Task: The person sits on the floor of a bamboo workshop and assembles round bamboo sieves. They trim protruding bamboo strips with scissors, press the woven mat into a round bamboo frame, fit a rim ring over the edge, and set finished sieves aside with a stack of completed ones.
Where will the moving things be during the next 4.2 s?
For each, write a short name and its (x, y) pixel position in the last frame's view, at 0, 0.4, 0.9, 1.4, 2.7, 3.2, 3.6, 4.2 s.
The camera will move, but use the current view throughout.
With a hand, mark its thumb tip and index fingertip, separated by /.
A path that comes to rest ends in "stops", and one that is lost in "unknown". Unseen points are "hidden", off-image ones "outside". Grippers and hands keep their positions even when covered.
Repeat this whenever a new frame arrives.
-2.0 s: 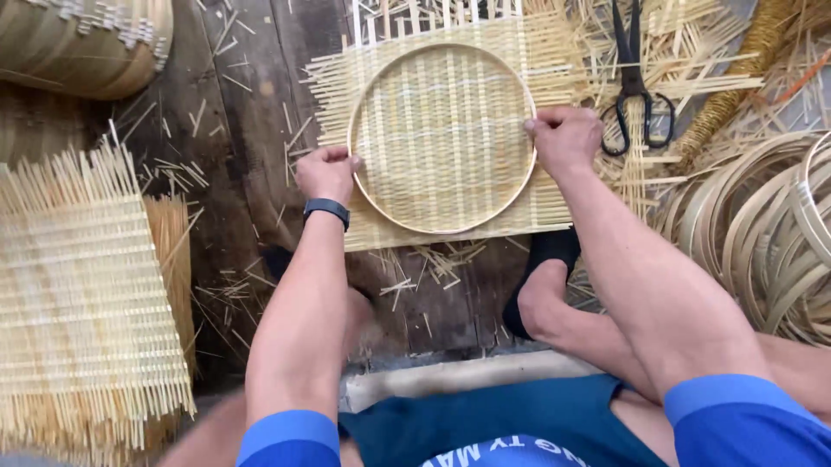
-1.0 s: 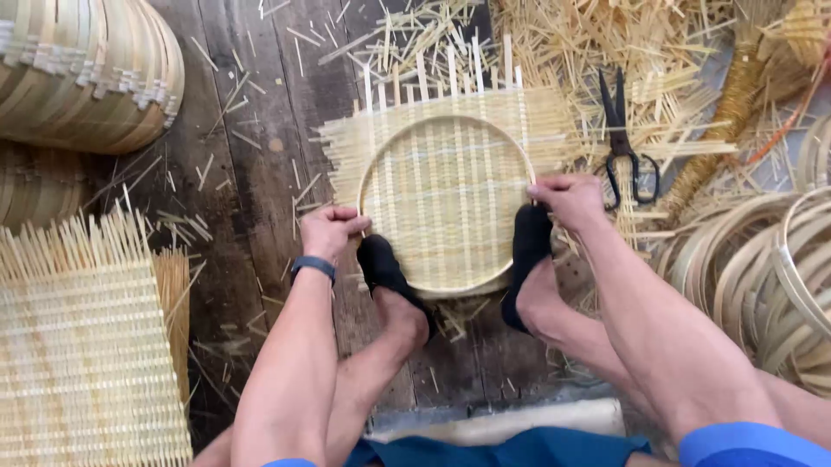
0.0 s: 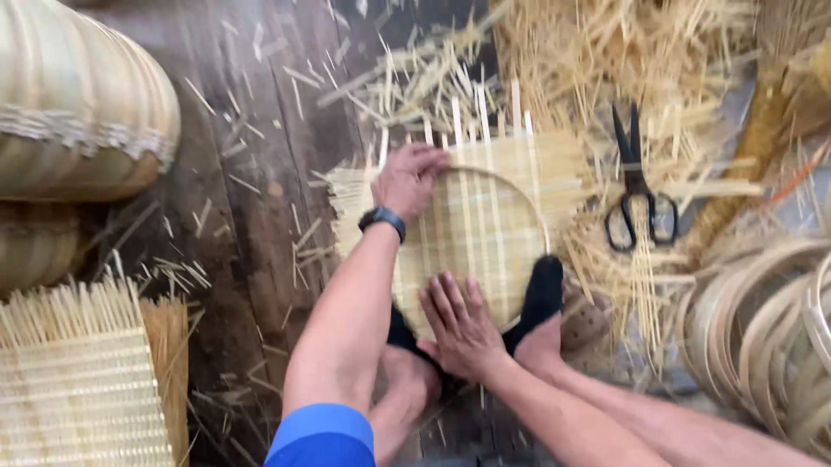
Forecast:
woven bamboo mat: (465, 246) (458, 255) (461, 261) (453, 253) (454, 250) (478, 257) (469, 252) (479, 267)
thin bamboo rim ring: (462, 253) (458, 261) (463, 264) (456, 256) (453, 253) (478, 264) (467, 256) (479, 266)
left hand: (443, 165)/(445, 156) (445, 166)/(439, 174) (449, 160)/(432, 179) (389, 148)/(383, 136) (369, 237)/(365, 235) (346, 230)/(365, 218) (427, 251)/(364, 243) (470, 273)/(431, 237)
right hand: (417, 342)/(423, 291) (461, 171)/(458, 165) (495, 181)/(486, 182) (393, 154)/(395, 147) (541, 258)/(546, 249) (608, 212)/(576, 219) (568, 214)/(582, 194) (482, 258)/(465, 221)

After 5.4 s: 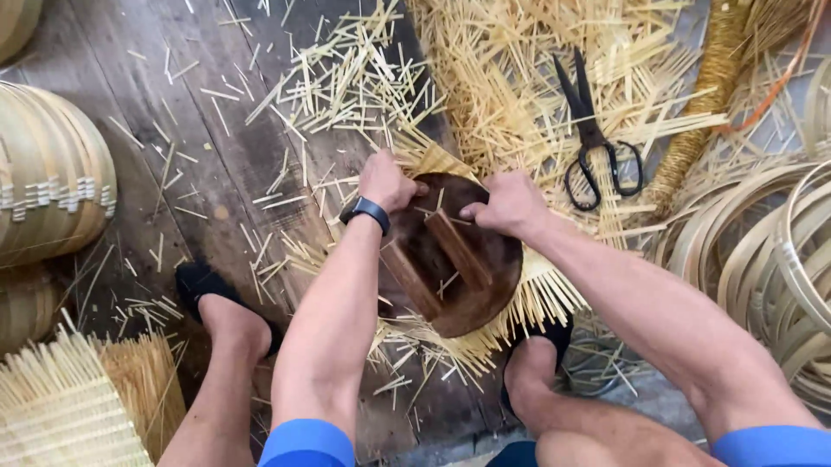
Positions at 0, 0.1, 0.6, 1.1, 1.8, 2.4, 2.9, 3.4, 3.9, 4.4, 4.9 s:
woven bamboo mat: (449, 259) (453, 265) (435, 248) (430, 237) (432, 250) (426, 252) (423, 260) (420, 262) (412, 261) stops
thin bamboo rim ring: (447, 257) (451, 262) (434, 247) (431, 234) (435, 247) (428, 251) (427, 257) (425, 261) (418, 260) (420, 273) (419, 269)
round dark wooden mold: (447, 254) (451, 261) (434, 245) (430, 232) (433, 245) (427, 248) (426, 254) (423, 258) (417, 257) (419, 272) (418, 268)
black scissors: (591, 134) (591, 134) (586, 142) (552, 216) (536, 187) (529, 187) (513, 183) (508, 183) (493, 183) (487, 191) (484, 188)
left hand: (427, 191)/(398, 173) (429, 188)/(399, 169) (472, 256)/(419, 215) (472, 235)/(424, 192) (469, 259)/(430, 203) (454, 276)/(444, 216) (449, 287)/(455, 235) (436, 292)/(460, 255) (450, 221)/(378, 243) (463, 243)/(388, 234) (465, 267)/(398, 230)
right hand: (464, 218)/(487, 204) (465, 218)/(493, 204) (585, 206)/(607, 183) (550, 236)/(591, 225) (552, 195)/(572, 187) (545, 191)/(573, 187) (536, 201)/(559, 173) (524, 195)/(557, 178) (522, 193)/(543, 166) (512, 200)/(537, 189) (506, 190)/(516, 165)

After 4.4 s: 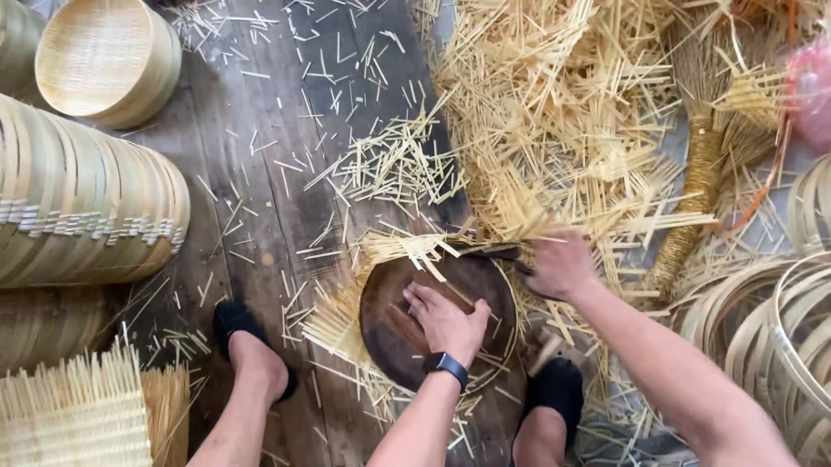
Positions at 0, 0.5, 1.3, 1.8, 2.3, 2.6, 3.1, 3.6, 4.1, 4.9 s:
black scissors: (506, 253) (503, 250) (525, 259) (518, 253) (519, 259) (525, 258) (525, 261) (522, 235) (584, 214) (579, 224)
left hand: (481, 298)/(412, 282) (481, 320)/(422, 280) (465, 340)/(446, 280) (460, 342)/(456, 291) (451, 350)/(467, 305) (442, 357)/(464, 322) (441, 366)/(463, 351) (435, 376)/(459, 361) (425, 234)/(419, 240) (375, 273)/(364, 283)
right hand: (530, 263)/(553, 255) (524, 253)/(534, 232) (549, 264)/(564, 249) (542, 264)/(550, 237) (543, 261)/(546, 238) (549, 254)/(550, 241) (541, 268)/(539, 246) (547, 247)/(572, 252) (554, 264)/(586, 248) (513, 317)/(523, 314)

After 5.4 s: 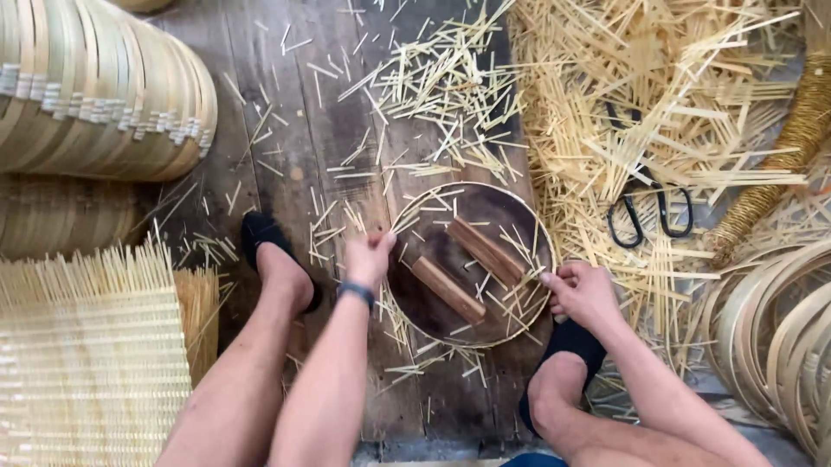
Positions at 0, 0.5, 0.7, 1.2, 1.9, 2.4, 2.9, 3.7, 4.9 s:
woven bamboo mat: hidden hidden hidden hidden (487, 169) (436, 200) (411, 207) (470, 172) outside
thin bamboo rim ring: (469, 265) (472, 247) (470, 237) (464, 243) (484, 185) (436, 200) (411, 207) (470, 172) outside
round dark wooden mold: (467, 266) (473, 247) (469, 236) (464, 242) (494, 203) (545, 273) (484, 225) stops
left hand: (392, 241)/(383, 238) (404, 275)/(400, 280) (465, 311)/(458, 313) (444, 303)/(433, 306) (436, 212)/(431, 178) (378, 186)/(392, 167) (308, 153)/(318, 198) (468, 282)/(484, 252) outside
right hand: (544, 276)/(549, 284) (555, 260)/(559, 254) (546, 260)/(553, 260) (540, 267)/(551, 265) (462, 231)/(473, 203) (579, 277)/(558, 256) (537, 312)/(536, 312) (541, 306)/(536, 295) (559, 306)/(551, 297)

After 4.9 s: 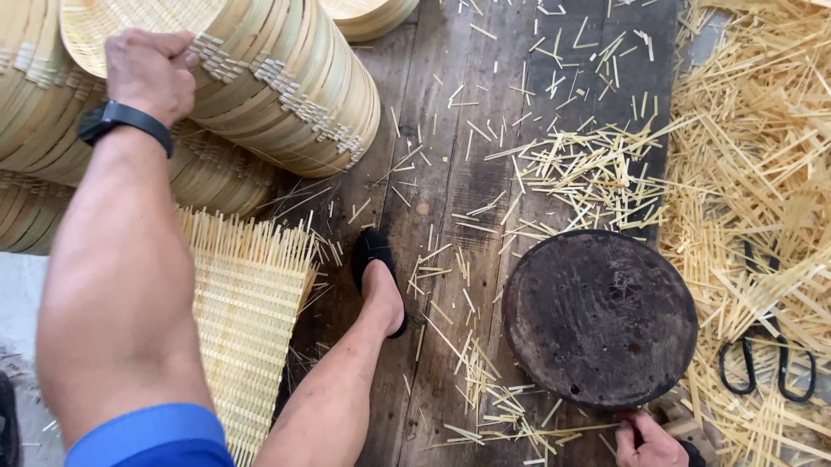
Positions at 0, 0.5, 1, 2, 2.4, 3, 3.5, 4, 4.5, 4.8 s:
woven bamboo mat: (221, 337) (221, 337) (168, 365) (600, 310) (613, 307) (577, 307) (596, 321) stops
thin bamboo rim ring: hidden hidden hidden hidden hidden outside outside outside (746, 367) (724, 311)
left hand: (176, 60)/(189, 37) (409, 234)/(420, 241) (298, 340)/(218, 307) (602, 376)/(610, 364) (520, 293)/(511, 283) (479, 293)/(473, 277) (485, 289)/(420, 246) (798, 341)/(804, 314) (534, 236)/(550, 261) (515, 228)/(522, 265)
right hand: (626, 422)/(620, 410) (621, 413)/(620, 398) (620, 404)/(622, 398) (704, 349)/(697, 337) (697, 351)/(691, 341) outside outside outside outside outside/(826, 339)

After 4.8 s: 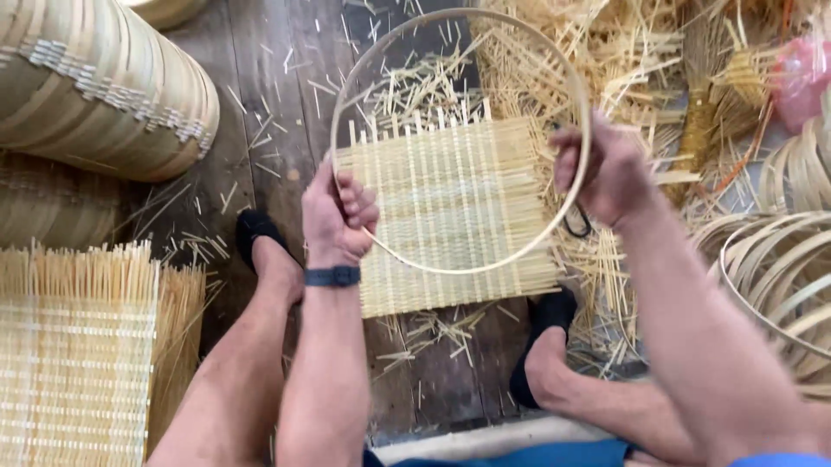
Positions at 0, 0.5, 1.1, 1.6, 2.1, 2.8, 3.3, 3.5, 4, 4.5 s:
thin bamboo rim ring: (460, 140) (452, 128) (437, 199) (425, 219) (427, 218) (425, 222) (428, 201) (434, 226) (431, 225) (435, 216)
left hand: (332, 155)/(348, 183) (332, 193)/(359, 218) (349, 211)/(342, 198) (354, 231)/(342, 225) (356, 236)/(350, 232) (358, 244)/(350, 240) (399, 161)/(389, 140) (424, 161)/(421, 151) (413, 157)/(414, 152) (420, 159)/(422, 150)
right hand: (586, 109)/(558, 148) (581, 150)/(551, 168) (524, 172)/(519, 169) (497, 202)/(503, 193) (500, 204)/(508, 195) (501, 210)/(507, 203) (431, 286)/(441, 293) (451, 311)/(450, 315) (443, 318)/(454, 341) (428, 300)/(421, 249)

